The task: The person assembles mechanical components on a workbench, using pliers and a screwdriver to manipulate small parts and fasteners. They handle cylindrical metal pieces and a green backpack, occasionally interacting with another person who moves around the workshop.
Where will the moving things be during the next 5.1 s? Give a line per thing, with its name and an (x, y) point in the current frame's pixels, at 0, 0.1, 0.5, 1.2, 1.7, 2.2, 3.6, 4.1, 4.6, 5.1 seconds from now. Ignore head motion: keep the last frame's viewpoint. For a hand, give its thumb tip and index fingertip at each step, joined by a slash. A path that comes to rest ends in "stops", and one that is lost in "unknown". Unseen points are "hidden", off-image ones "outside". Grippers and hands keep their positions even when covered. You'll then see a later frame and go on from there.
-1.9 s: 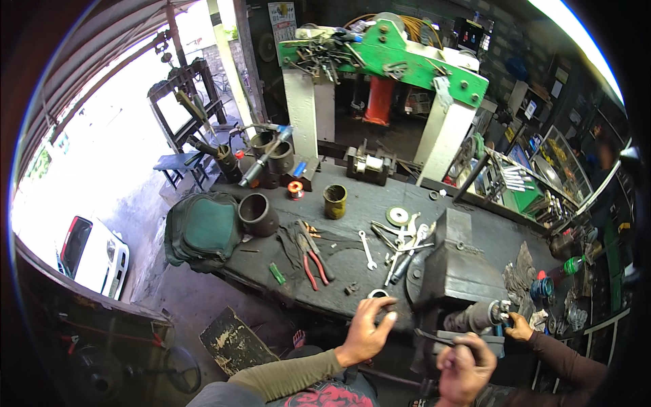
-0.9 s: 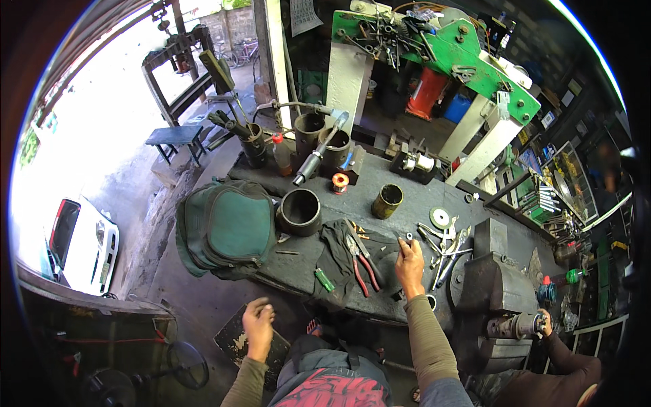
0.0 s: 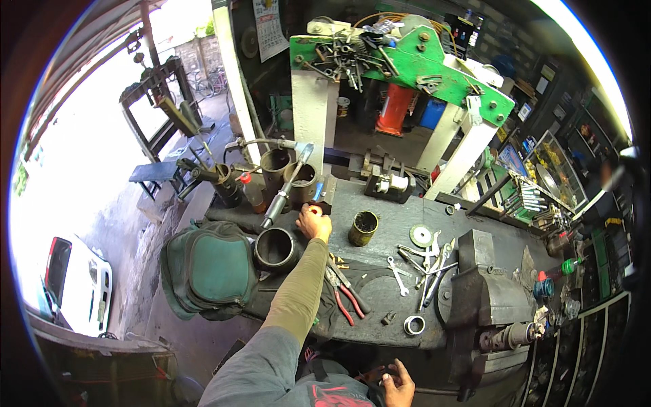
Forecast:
red solder wire spool: (315, 211) (313, 212) (353, 269) (329, 252) hidden hidden (313, 240) stops
small dark metal part: (387, 374) (385, 373) (391, 352) (381, 344) (383, 350) (388, 365) (451, 405) (505, 393) (533, 358) (560, 297)
left hand: (322, 217)/(307, 205) (323, 217)/(307, 207) (350, 280)/(340, 257) (333, 259)/(322, 238) (330, 235)/(318, 217) (327, 199)/(321, 193) outside/(445, 400) (517, 393)/(516, 389) (534, 357)/(532, 350) (509, 390)/(504, 383)
right hand: (387, 374)/(396, 360) (389, 372)/(399, 357) (385, 349)/(390, 336) (374, 344)/(379, 331) (378, 350)/(383, 340) (387, 364)/(392, 356) outside/(454, 400) (494, 394)/(497, 387) (533, 356)/(533, 352) (557, 299)/(554, 296)

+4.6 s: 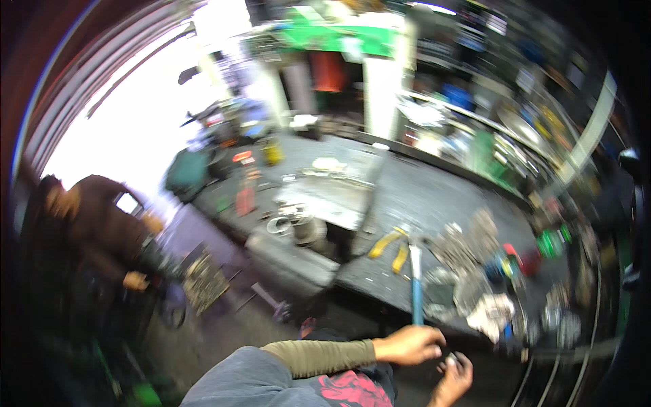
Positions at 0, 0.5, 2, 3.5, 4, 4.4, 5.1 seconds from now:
green lighter: (222, 203) (222, 203) (240, 204) (267, 162) stops
small dark metal part: (451, 362) (497, 263) hidden hidden hidden hidden (243, 208)
left hand: (436, 351)/(439, 341) (332, 350)/(343, 342) (244, 207)/(240, 201) (248, 198)/(254, 200) (252, 206)/(256, 205) (249, 199)/(251, 199) (238, 214)/(245, 208)
right hand: (450, 358)/(456, 353) (486, 263)/(484, 258) (192, 248)/(199, 236) (250, 197)/(256, 198) (247, 206)/(252, 205) (258, 210)/(258, 212) (239, 205)/(246, 201)

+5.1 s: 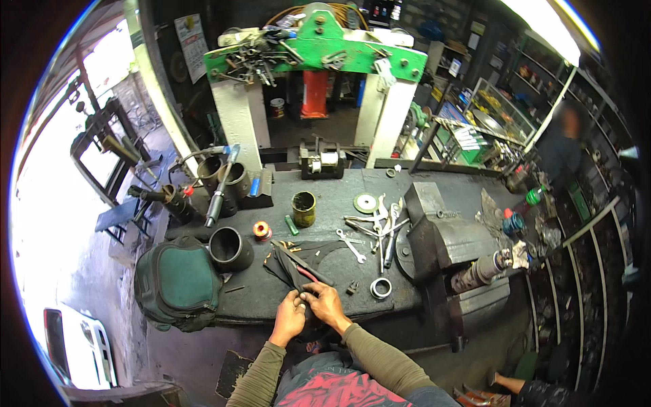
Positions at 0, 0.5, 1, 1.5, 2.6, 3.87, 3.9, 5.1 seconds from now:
left hand: (302, 305)/(299, 293) (297, 299)/(300, 297) (285, 299)/(292, 298) (281, 290)/(290, 287) (286, 291)/(285, 287) (296, 298)/(295, 294) (297, 298)/(296, 294) (298, 289)/(297, 288)
right hand: (304, 295)/(305, 285) (299, 291)/(302, 289) (287, 294)/(286, 293) (286, 283)/(286, 282) (294, 292)/(291, 286) (304, 300)/(301, 301) (304, 300)/(301, 300) (301, 296)/(301, 295)

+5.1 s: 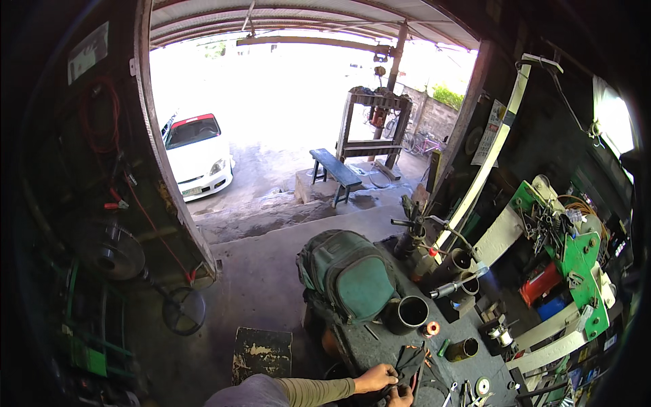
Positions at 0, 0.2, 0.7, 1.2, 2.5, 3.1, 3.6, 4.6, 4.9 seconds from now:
small dark metal part: (397, 386) (400, 387) (400, 386) (402, 389) (409, 390) (406, 390) (411, 390) (398, 389) (399, 395)
left hand: (397, 381)/(395, 379) (399, 381)/(396, 381) (398, 379)/(395, 383) (399, 386)/(398, 383) (404, 386)/(403, 389) (405, 383)/(397, 386) stops
right hand: (393, 386)/(393, 385) (394, 385)/(395, 386) (397, 386)/(400, 385) (399, 392)/(396, 391) (405, 391)/(405, 389) (402, 388)/(402, 386) (408, 387)/(405, 388) (396, 392)/(396, 393) (398, 395)/(396, 396)

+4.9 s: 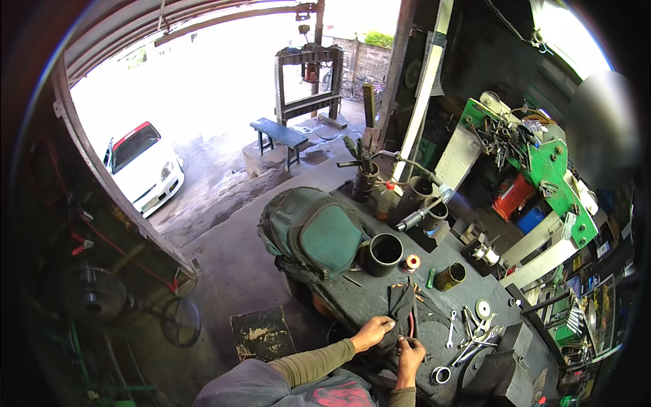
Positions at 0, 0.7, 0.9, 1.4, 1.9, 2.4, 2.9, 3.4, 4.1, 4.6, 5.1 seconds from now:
small dark metal part: (403, 338) (423, 383) (429, 397) outside outside outside hidden hidden hidden outside hidden
dark cloth rag: (399, 305) (415, 312) (415, 312) hidden hidden hidden hidden hidden hidden hidden hidden
left hand: (396, 327)/(398, 327) (408, 301)/(407, 288) (421, 364)/(426, 358) outside outside outside outside outside unknown
right hand: (401, 338)/(400, 339) (410, 372)/(412, 371) (424, 399)/(426, 395) outside outside outside outside outside unknown

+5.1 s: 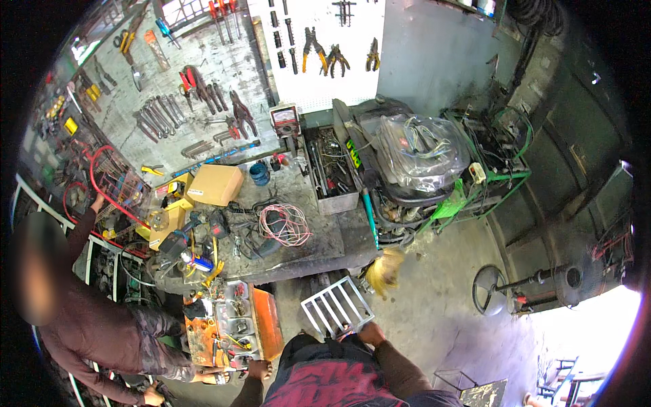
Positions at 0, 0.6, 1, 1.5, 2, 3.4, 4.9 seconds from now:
small yellow-handled pliers: hidden hidden (211, 361) (211, 361) (211, 361) (216, 352) outside
left hand: (261, 354)/(274, 357) (277, 343)/(280, 345) (282, 337)/(281, 336) (300, 392)/(300, 391) (240, 362)/(238, 362) (220, 364)/(222, 360) outside
right hand: (356, 333)/(363, 333) (373, 325)/(375, 325) (381, 319)/(383, 322) (339, 290)/(339, 291) (370, 316)/(373, 317) (265, 330)/(269, 328) outside

